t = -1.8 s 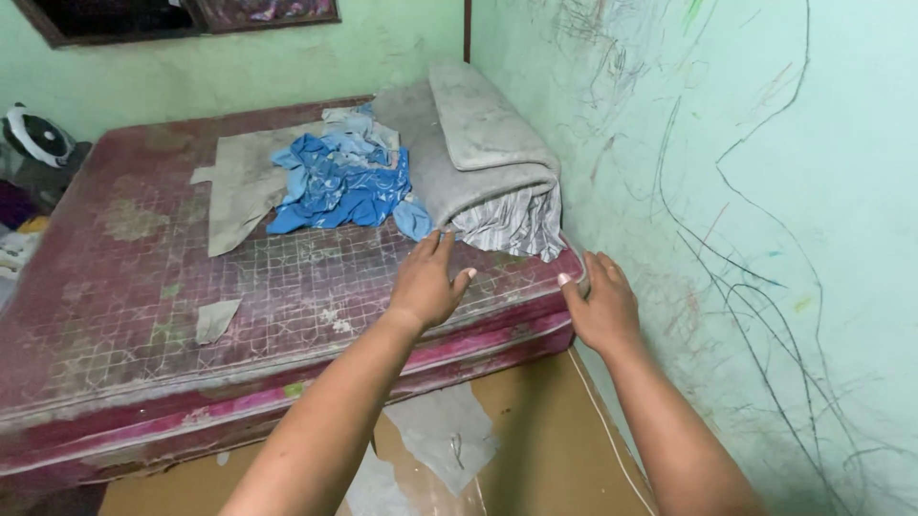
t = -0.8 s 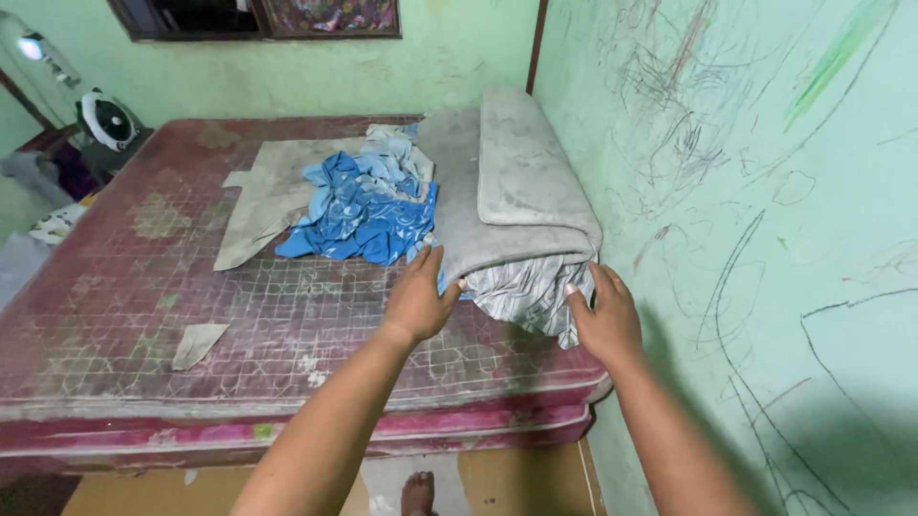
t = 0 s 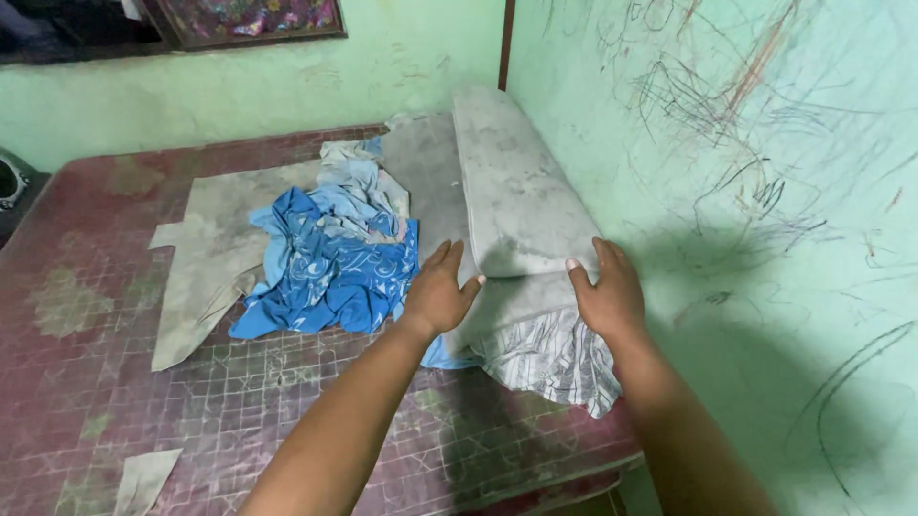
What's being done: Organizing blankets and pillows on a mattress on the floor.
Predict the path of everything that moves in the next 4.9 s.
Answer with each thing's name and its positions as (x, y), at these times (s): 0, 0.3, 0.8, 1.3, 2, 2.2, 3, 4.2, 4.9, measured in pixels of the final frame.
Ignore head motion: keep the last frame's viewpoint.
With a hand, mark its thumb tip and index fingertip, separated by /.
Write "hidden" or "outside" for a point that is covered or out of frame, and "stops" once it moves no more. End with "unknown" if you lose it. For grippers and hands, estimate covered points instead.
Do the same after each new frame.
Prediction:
folded gray mattress pad: (505, 229) (505, 229) (505, 229) (511, 220) (499, 252) (507, 254) (502, 277) (493, 259) (505, 282)
left hand: (480, 280)/(455, 241) (483, 256)/(461, 227) (498, 281)/(477, 270) (498, 261)/(486, 269) (465, 322)/(459, 316) (464, 317)/(447, 316) (432, 347)/(420, 364) (418, 261)/(393, 276) (414, 277)/(401, 280)
right hand: (572, 262)/(598, 237) (565, 246)/(587, 225) (545, 284)/(555, 253) (551, 292)/(555, 254) (572, 280)/(598, 266) (571, 278)/(590, 272) (604, 327)/(616, 305) (539, 227)/(559, 213) (571, 248)/(596, 258)

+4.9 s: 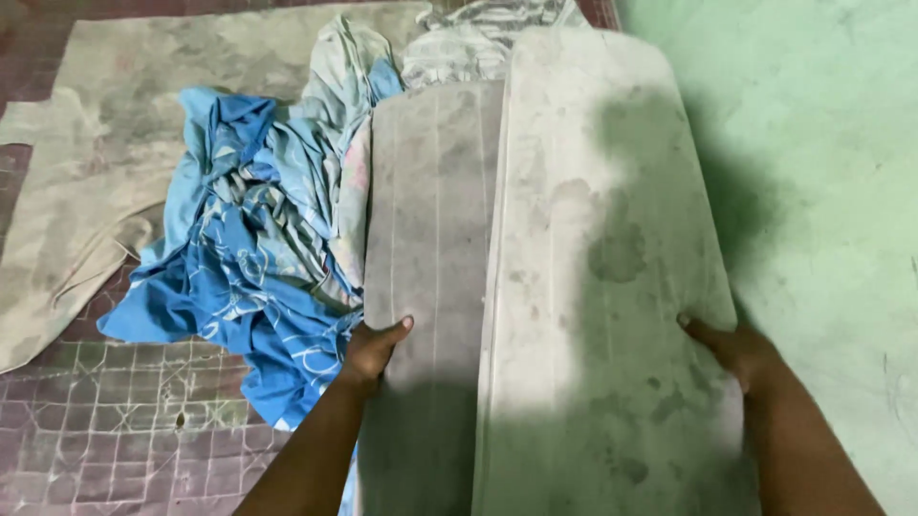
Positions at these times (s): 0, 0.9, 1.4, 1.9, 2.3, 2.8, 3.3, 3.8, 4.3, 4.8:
folded gray mattress pad: (552, 315) (662, 507) outside hidden hidden hidden hidden hidden hidden hidden
left hand: (409, 320)/(392, 305) (362, 439)/(362, 378) outside outside outside unknown
right hand: (680, 326)/(713, 344) outside unknown

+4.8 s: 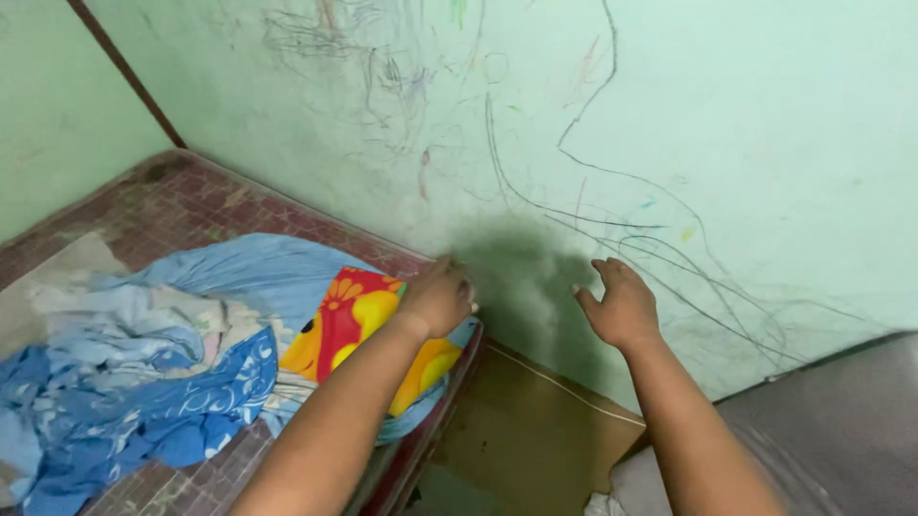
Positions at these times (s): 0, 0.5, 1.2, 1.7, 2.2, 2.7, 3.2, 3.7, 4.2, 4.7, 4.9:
colorful cartoon blanket: (359, 333) (359, 333) (412, 345) (391, 333) (368, 346) (214, 447) outside outside outside outside outside
left hand: (473, 302)/(465, 270) (349, 360)/(332, 336) (364, 420)/(353, 402) (407, 398)/(381, 361) (254, 269)/(271, 268) outside outside unknown
right hand: (577, 291)/(596, 262) (443, 315)/(457, 291) (461, 371)/(467, 379) (424, 324)/(429, 337) (329, 317)/(329, 279) (44, 440)/(27, 455) unknown

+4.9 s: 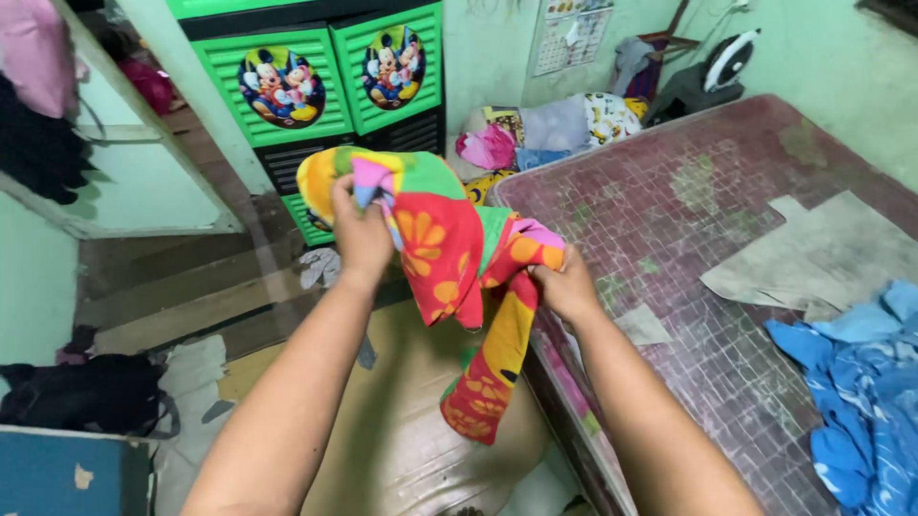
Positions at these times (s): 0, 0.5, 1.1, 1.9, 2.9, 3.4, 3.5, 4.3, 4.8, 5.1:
colorful cartoon blanket: (459, 258) (494, 395) stops
white floral cloth: outside outside outside outside outside outside outside outside (814, 355) (681, 319)
left hand: (374, 197)/(357, 175) (467, 298)/(454, 270) (755, 406)/(755, 368) outside (892, 465)/outside (844, 454)/(870, 439) (848, 446)/(872, 435) outside outside (745, 311)/(753, 280)
right hand: (531, 267)/(536, 251) (549, 309)/(561, 283) (828, 474)/(850, 454) outside outside outside outside outside outside (809, 316)/(798, 315)

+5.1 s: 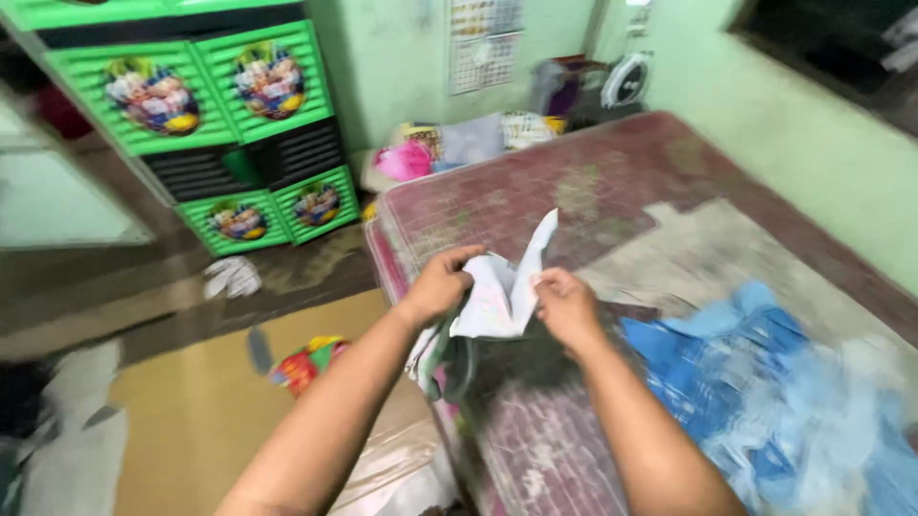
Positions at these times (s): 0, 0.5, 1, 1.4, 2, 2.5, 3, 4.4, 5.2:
white floral cloth: (491, 301) (347, 309) (311, 375) stops
blue patterned bedsheet: (775, 401) (775, 401) (775, 401) (775, 401) outside (765, 507) outside (601, 328) (490, 270)
left hand: (471, 280)/(486, 252) (290, 302)/(285, 290) (353, 320)/(344, 299) (554, 336)/(551, 310) (703, 498)/(705, 473) (661, 508)/(656, 497) (793, 490)/(800, 480) (626, 302)/(632, 194) (347, 151)/(340, 107)
right hand: (532, 284)/(528, 284) (392, 270)/(392, 271) (414, 306)/(422, 286) (603, 357)/(620, 342) outside outside outside (702, 246)/(709, 215) (630, 209)/(640, 168)

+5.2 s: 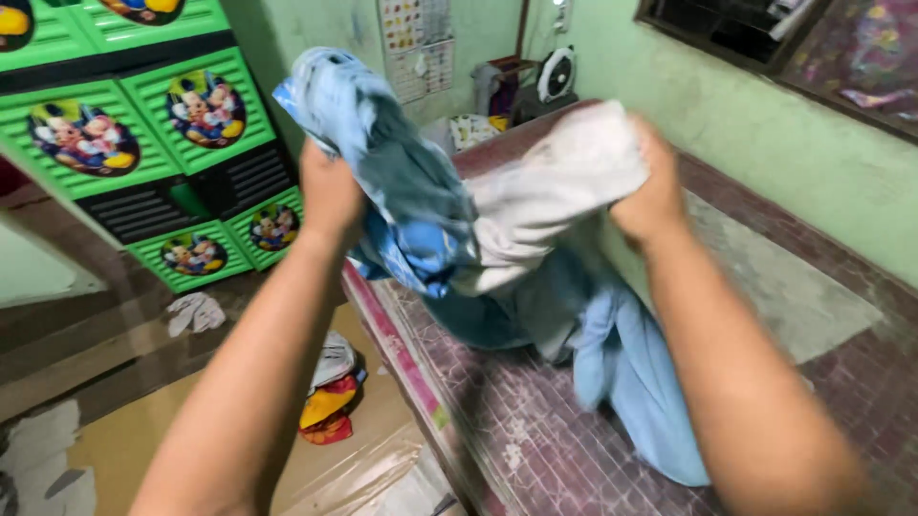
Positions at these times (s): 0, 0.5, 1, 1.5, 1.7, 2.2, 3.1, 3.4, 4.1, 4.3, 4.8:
blue patterned bedsheet: (480, 244) (324, 287) (178, 295) (133, 333) (178, 353) (346, 429) (346, 429) (346, 429) (346, 429) (346, 429) hidden
left hand: (367, 130)/(356, 99) (347, 231)/(323, 184) (11, 161)/outside (100, 312)/(55, 280) (165, 327)/(119, 305) (320, 316)/(295, 285) (394, 255)/(372, 231) (336, 240)/(322, 221) (298, 186)/(292, 168) (301, 165)/(297, 151) (303, 122)/(306, 113)
right hand: (588, 156)/(590, 125) (319, 209)/(291, 150) (324, 319)/(308, 302) (269, 272)/(256, 264) (272, 315)/(253, 269) (402, 318)/(409, 280) (462, 243)/(476, 222) (429, 227)/(442, 207) (383, 184)/(399, 173) (380, 165)/(393, 154) (370, 120)/(385, 116)

